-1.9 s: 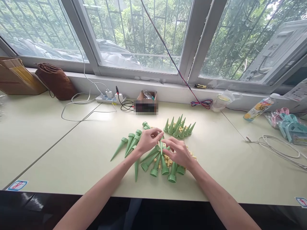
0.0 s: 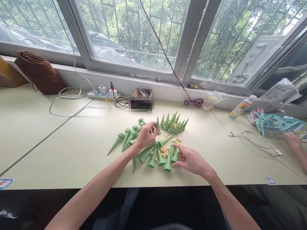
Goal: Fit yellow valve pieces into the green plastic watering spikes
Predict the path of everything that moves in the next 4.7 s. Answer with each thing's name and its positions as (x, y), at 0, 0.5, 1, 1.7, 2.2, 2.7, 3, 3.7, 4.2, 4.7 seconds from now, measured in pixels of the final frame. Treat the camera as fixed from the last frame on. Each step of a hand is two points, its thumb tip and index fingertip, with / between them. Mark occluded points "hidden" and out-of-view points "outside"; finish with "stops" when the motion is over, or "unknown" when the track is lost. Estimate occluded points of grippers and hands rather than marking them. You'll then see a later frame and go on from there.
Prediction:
green plastic watering spike: (158, 126) (158, 126) (152, 122) (153, 122) (153, 123) (156, 126) stops
green plastic watering spike: (168, 160) (163, 159) stops
green plastic watering spike: (176, 155) (169, 152) stops
left hand: (161, 129)/(160, 128) (161, 129)/(159, 128) (154, 124)/(155, 121) (156, 124)/(156, 120) (157, 125)/(156, 122) (159, 128)/(158, 124) stops
right hand: (173, 164)/(172, 146) (165, 159)/(166, 145) (166, 135)/(165, 135) (168, 133)/(163, 134) (163, 131)/(161, 128) (164, 131)/(162, 126) (162, 132)/(160, 126) (163, 132)/(161, 126) (163, 130)/(162, 126) (162, 131)/(161, 129)

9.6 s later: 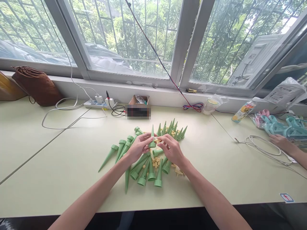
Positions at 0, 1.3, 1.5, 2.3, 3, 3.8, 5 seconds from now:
right hand: (159, 144)/(156, 141) (159, 144)/(156, 139) (159, 143)/(156, 140) (159, 143)/(158, 147) (158, 145)/(155, 140) (159, 143)/(157, 143) (159, 143)/(156, 140)

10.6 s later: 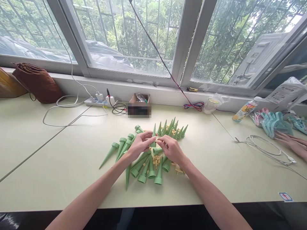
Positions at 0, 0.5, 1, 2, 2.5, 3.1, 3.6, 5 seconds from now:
right hand: (159, 142)/(157, 143) (158, 143)/(154, 140) (158, 144)/(154, 140) (160, 142)/(161, 148) (158, 144)/(155, 137) (160, 143)/(157, 141) (158, 143)/(156, 141) (158, 144)/(155, 138)

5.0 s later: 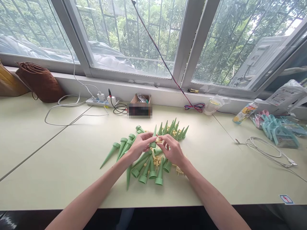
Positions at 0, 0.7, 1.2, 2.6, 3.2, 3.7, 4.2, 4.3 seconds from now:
right hand: (159, 144)/(157, 138) (161, 143)/(157, 139) (161, 142)/(159, 146) (160, 143)/(156, 139) (161, 142)/(161, 148) (159, 145)/(156, 139) (160, 143)/(158, 143) (161, 142)/(160, 146)

